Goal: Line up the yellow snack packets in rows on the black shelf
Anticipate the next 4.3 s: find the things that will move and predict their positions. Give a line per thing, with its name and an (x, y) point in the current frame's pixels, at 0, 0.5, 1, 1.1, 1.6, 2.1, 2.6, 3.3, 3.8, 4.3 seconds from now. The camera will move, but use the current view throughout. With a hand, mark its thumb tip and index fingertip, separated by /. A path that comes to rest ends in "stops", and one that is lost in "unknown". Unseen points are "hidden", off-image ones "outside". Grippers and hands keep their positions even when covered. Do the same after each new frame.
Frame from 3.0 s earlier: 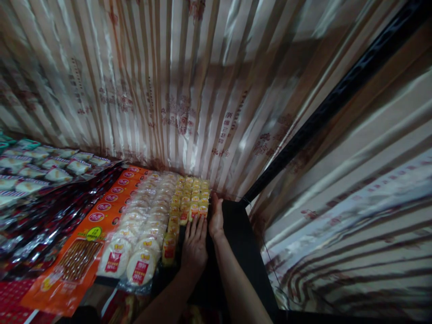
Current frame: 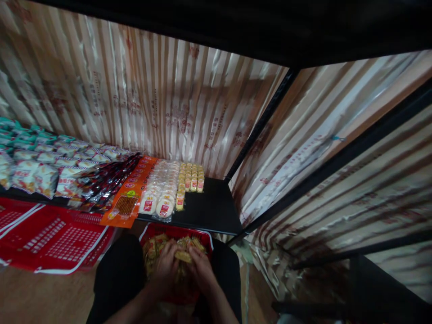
yellow snack packet: (183, 257) (193, 230) (196, 219) (194, 220) (197, 219) (200, 201) (191, 188) stops
left hand: (175, 259)/(183, 251) (187, 230)/(188, 222) (192, 227)/(190, 225) (191, 224)/(191, 225) (194, 223)/(194, 227) (199, 213)/(195, 206) (197, 198)/(193, 194) stops
right hand: (191, 247)/(186, 247) (198, 230)/(200, 226) (209, 218)/(201, 217) (203, 220)/(198, 218) (198, 223)/(199, 220) (200, 204)/(202, 201) (191, 191)/(193, 188) (190, 192)/(191, 192) stops

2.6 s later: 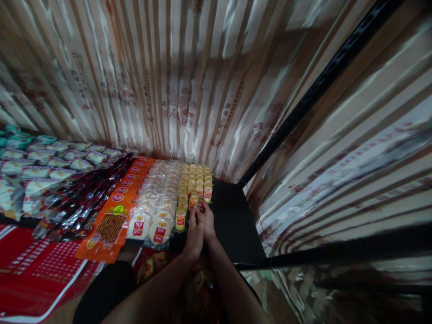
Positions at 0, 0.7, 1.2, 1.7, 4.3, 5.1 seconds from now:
right hand: (194, 206)/(197, 201) (193, 206)/(194, 205) (192, 206)/(193, 206) (194, 207)/(193, 205) (172, 276)/(168, 279) (188, 283)/(190, 277)

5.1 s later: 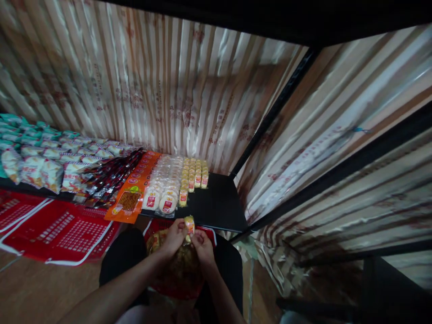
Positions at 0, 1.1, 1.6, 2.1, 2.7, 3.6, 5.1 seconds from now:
yellow snack packet: (190, 226) (203, 186) (201, 184) stops
left hand: (187, 227)/(188, 222) (202, 199)/(200, 191) (200, 197)/(198, 190) (200, 195)/(200, 189) (200, 195)/(200, 190) (201, 199)/(201, 194) unknown
right hand: (191, 232)/(192, 232) (203, 188)/(203, 188) (202, 186)/(203, 186) (200, 187)/(201, 189) (201, 187)/(201, 189) (202, 191)/(203, 188) (171, 262)/(168, 251)

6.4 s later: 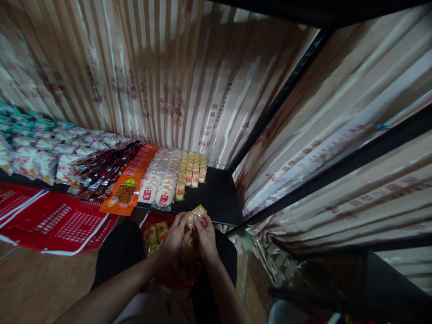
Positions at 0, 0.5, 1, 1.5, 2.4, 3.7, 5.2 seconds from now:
yellow snack packet: (197, 214) (196, 212) (202, 205) (209, 190) (204, 181) stops
left hand: (188, 230)/(191, 213) (191, 210)/(191, 213) (197, 204)/(199, 212) (201, 200)/(202, 198) (196, 198)/(198, 186) (196, 197)/(198, 185) (195, 192)/(196, 184)
right hand: (195, 216)/(198, 211) (201, 215)/(205, 209) (203, 209)/(202, 209) (208, 192)/(212, 187) (206, 182)/(207, 177) (203, 181)/(205, 181) (198, 181)/(202, 182)

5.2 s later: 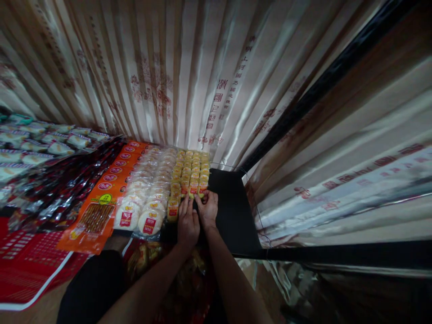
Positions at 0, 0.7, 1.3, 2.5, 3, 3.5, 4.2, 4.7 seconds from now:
left hand: (193, 212)/(194, 199) (194, 205)/(191, 192) (196, 202)/(191, 190) (196, 200)/(193, 188) (198, 201)/(196, 189) (200, 201)/(199, 190) (199, 201)/(199, 191) (201, 204)/(202, 193)

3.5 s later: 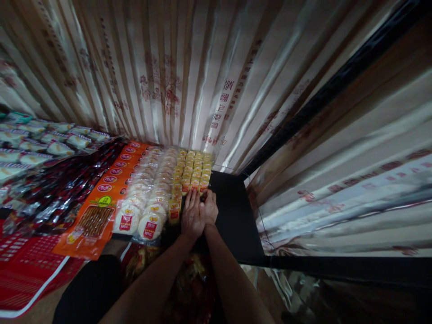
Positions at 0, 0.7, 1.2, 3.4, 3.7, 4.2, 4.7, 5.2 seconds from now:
yellow snack packet: hidden hidden hidden hidden (185, 273) (183, 292) (194, 260) (199, 216)
left hand: (201, 205)/(200, 193) (200, 205)/(200, 194) (203, 208)/(203, 196) (185, 274)/(190, 279) (180, 275)/(183, 275) (175, 282)/(178, 275) (186, 272)/(184, 265) (190, 239)/(189, 224)
right hand: (201, 199)/(202, 194) (202, 198)/(202, 195) (202, 200)/(202, 197) (195, 273)/(195, 264) (193, 284)/(195, 279) (194, 296)/(197, 273) (193, 274)/(194, 258) (201, 222)/(204, 211)

